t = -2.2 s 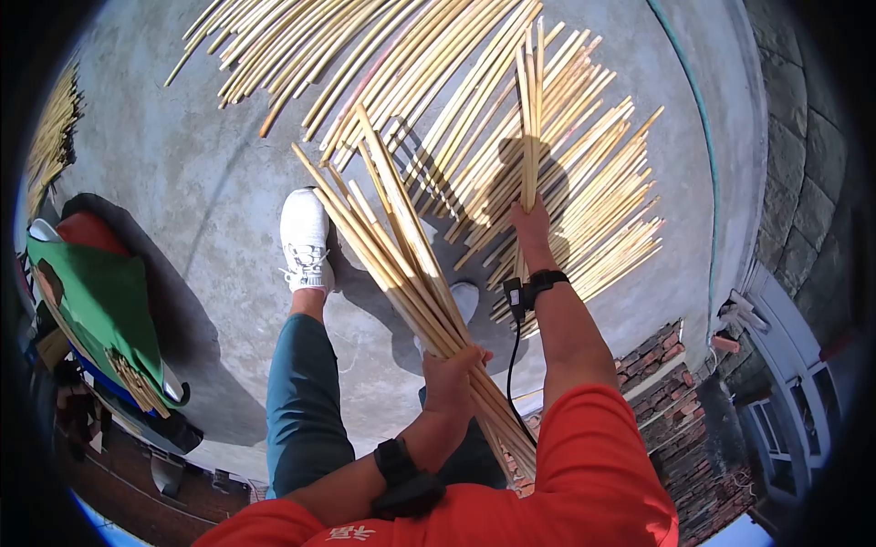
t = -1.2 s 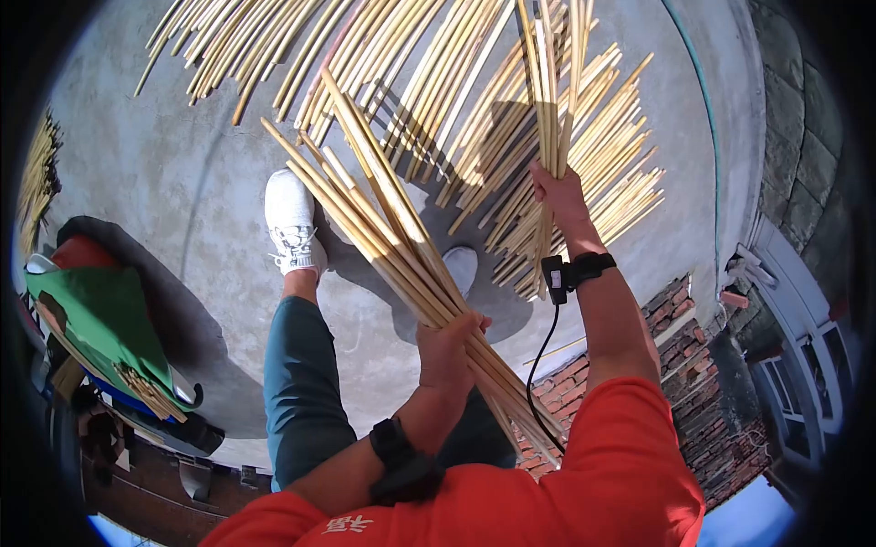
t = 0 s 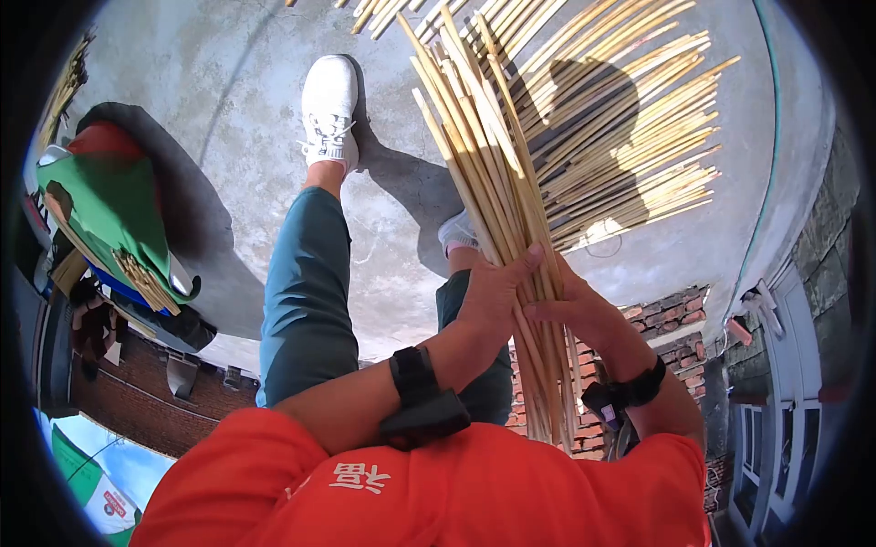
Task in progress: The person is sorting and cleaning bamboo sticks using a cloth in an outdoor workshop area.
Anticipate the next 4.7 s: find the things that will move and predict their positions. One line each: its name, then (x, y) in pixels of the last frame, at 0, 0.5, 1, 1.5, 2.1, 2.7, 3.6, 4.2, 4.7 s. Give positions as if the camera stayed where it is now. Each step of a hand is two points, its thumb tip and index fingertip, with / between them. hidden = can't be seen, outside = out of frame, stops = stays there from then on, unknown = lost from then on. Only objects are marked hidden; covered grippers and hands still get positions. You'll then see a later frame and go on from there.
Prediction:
large bundle of bamboo sticks: (504, 205) (488, 285) (479, 241) (482, 247) (488, 251) (497, 266) (406, 396) (94, 474) hidden
left hand: (531, 243)/(527, 229) (514, 323)/(522, 327) (489, 235)/(487, 238) (494, 237)/(488, 240) (504, 244)/(500, 245) (505, 248)/(503, 246) (461, 460)/(475, 433) (128, 529)/(118, 510) unknown
right hand: (530, 306)/(524, 246) (519, 376)/(508, 343) (481, 273)/(474, 265) (490, 280)/(480, 274) (499, 288)/(487, 287) (512, 257)/(493, 286) (448, 482)/(444, 444) outside/(163, 531) unknown

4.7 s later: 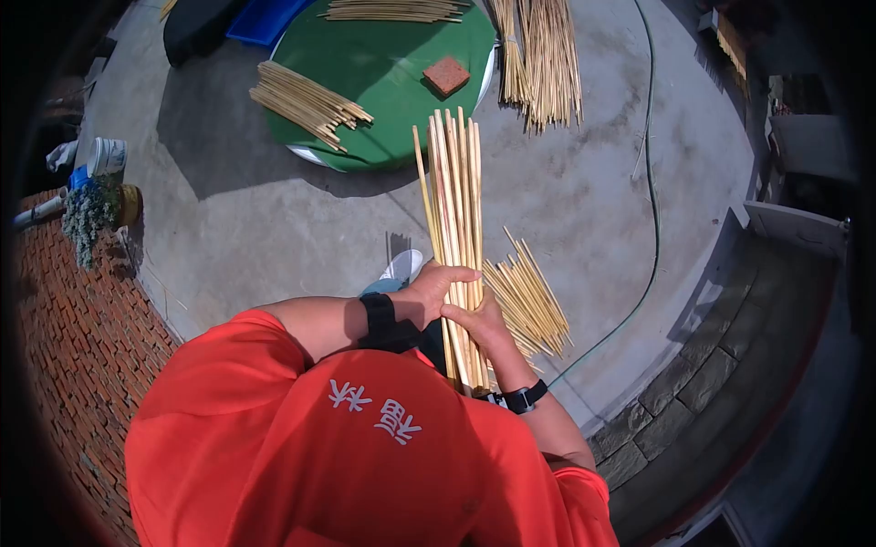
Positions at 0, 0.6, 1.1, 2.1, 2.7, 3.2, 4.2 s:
large bundle of bamboo sticks: (458, 246) (571, 160) (663, 98) (720, 134) (689, 141) (678, 146) (681, 140)
left hand: (476, 269)/(475, 262) (607, 167)/(583, 168) (691, 110)/(675, 109) (736, 141)/(731, 144) (700, 143)/(693, 147) (682, 143)/(670, 145) (694, 160)/(689, 165)
right hand: (443, 304)/(462, 282) (580, 223)/(573, 203) (680, 146)/(679, 133) (735, 160)/(734, 150) (698, 159)/(699, 151) (692, 153)/(697, 148) (683, 154)/(689, 147)

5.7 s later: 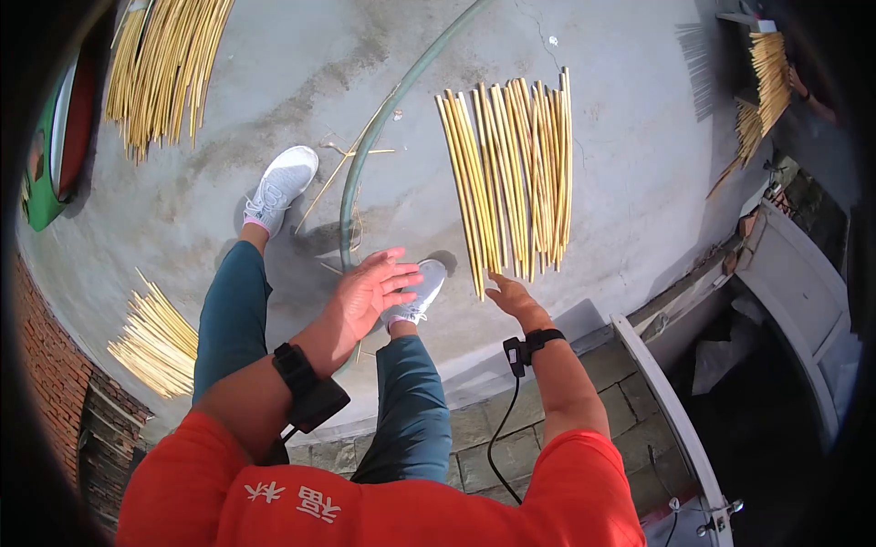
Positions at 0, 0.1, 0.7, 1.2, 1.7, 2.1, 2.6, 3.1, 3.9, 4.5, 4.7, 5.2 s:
left hand: (390, 258)/(404, 250) (374, 254)/(389, 244) (164, 461)/(172, 438) (138, 503)/(142, 488) unknown
right hand: (486, 286)/(490, 269) (493, 334)/(493, 317) (548, 460)/(558, 409) (176, 144)/outside unknown

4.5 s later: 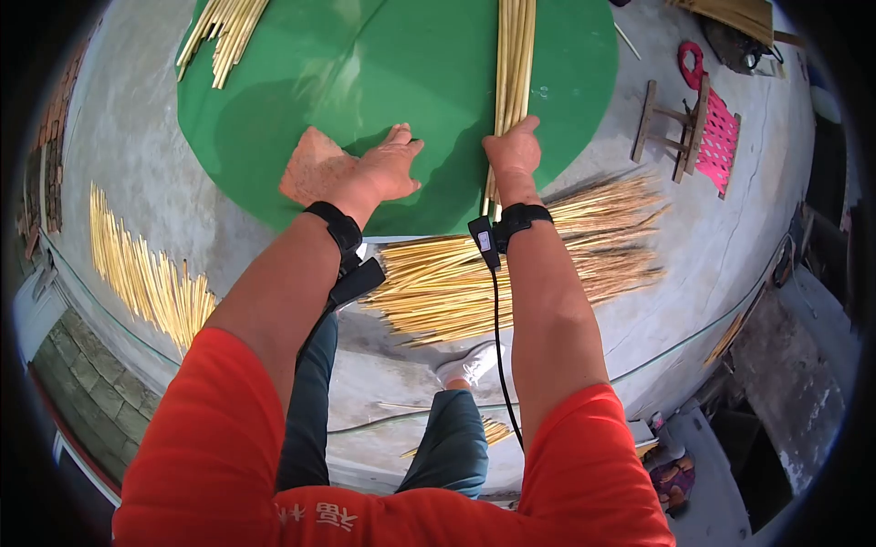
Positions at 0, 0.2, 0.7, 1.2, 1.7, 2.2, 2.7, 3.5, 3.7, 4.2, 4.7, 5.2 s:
slim bundle of bamboo sticks: (512, 82) (500, 90) (491, 209) (622, 246) (296, 385) (283, 355) (283, 347) stops
left hand: (416, 179)/(419, 137) (485, 168)/(466, 153) (533, 326)/(526, 310) (473, 535)/(457, 521) (273, 453)/(266, 445) (249, 413)/(244, 406) (299, 451)/(277, 433) (326, 527)/(323, 509) (334, 541)/(331, 521) outside outside (779, 404)/(742, 336)
right hand: (494, 136)/(523, 122) (477, 164)/(508, 156) (471, 367)/(529, 322) (629, 460)/(647, 442) (465, 508)/(474, 488) (446, 514)/(446, 490) (449, 511)/(450, 488) (467, 519)/(473, 499) (507, 517)/(512, 504) (602, 494)/(608, 483) (655, 468)/(658, 456) (769, 383)/(767, 370)

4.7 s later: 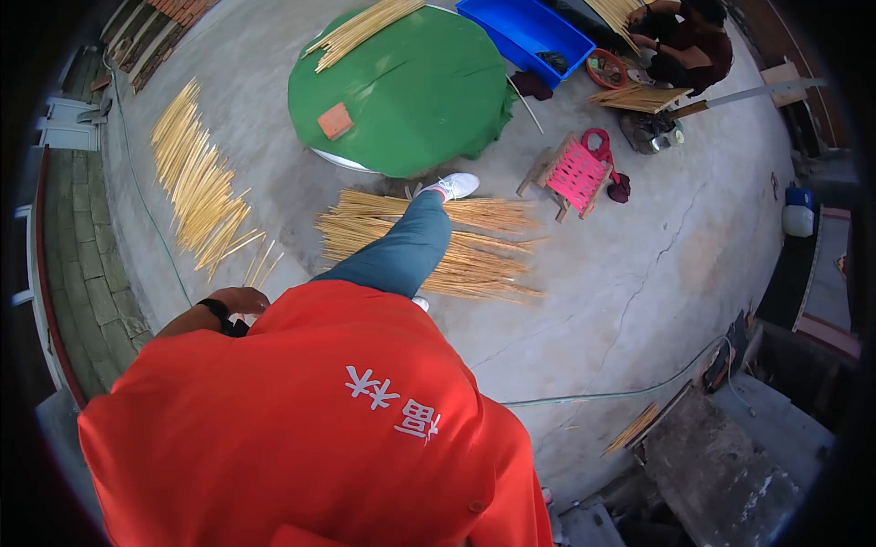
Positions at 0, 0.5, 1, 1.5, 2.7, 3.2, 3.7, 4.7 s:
left hand: (265, 309)/(269, 307) (431, 116)/(428, 119) (455, 82)/(455, 84) (504, 108)/(500, 107) (491, 147)/(490, 146) (473, 147)/(474, 153) (484, 155)/(477, 157) (491, 170)/(478, 170)
right hand: (478, 402)/(485, 393) (584, 289)/(585, 286) (646, 137)/(643, 140) (629, 63)/(628, 69) (547, 77)/(540, 85) (536, 65)/(534, 69) (553, 67)/(545, 71) (532, 129)/(535, 129)

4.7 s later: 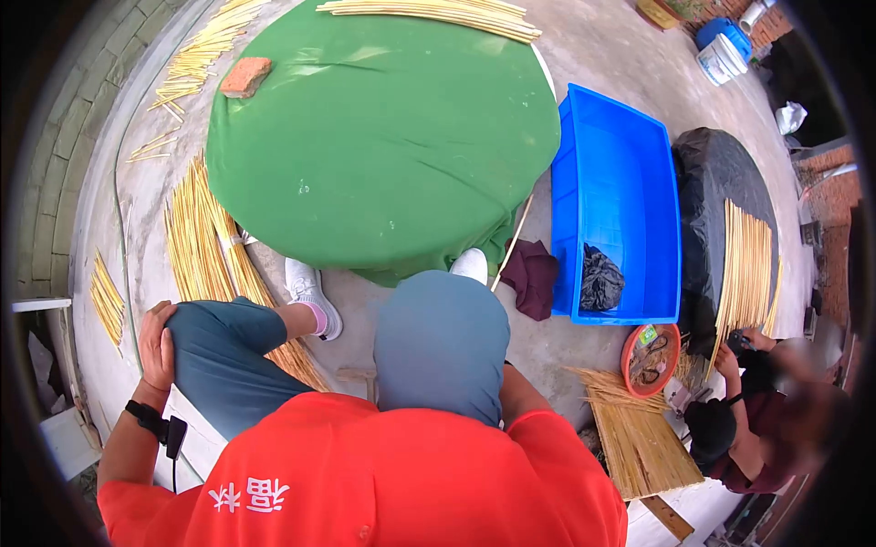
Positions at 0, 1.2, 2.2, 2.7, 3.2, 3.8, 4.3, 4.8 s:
single bamboo stick: (512, 243) (569, 150) (192, 239) (190, 258) (156, 231) (163, 173) hidden hidden
left hand: (165, 325)/(169, 304) (191, 292)/(192, 275) (163, 300)/(174, 295) (175, 321)/(179, 313) (139, 246)/(140, 250) (280, 320)/(253, 314) (245, 305)/(240, 302) (254, 274)/(245, 275)
right hand: (469, 325)/(476, 328) (609, 212)/(612, 209) (243, 343)/(251, 359) (262, 361)/(271, 355) (558, 356)/(560, 334) (550, 381)/(556, 363) (549, 382)/(557, 364) (540, 370)/(548, 354)

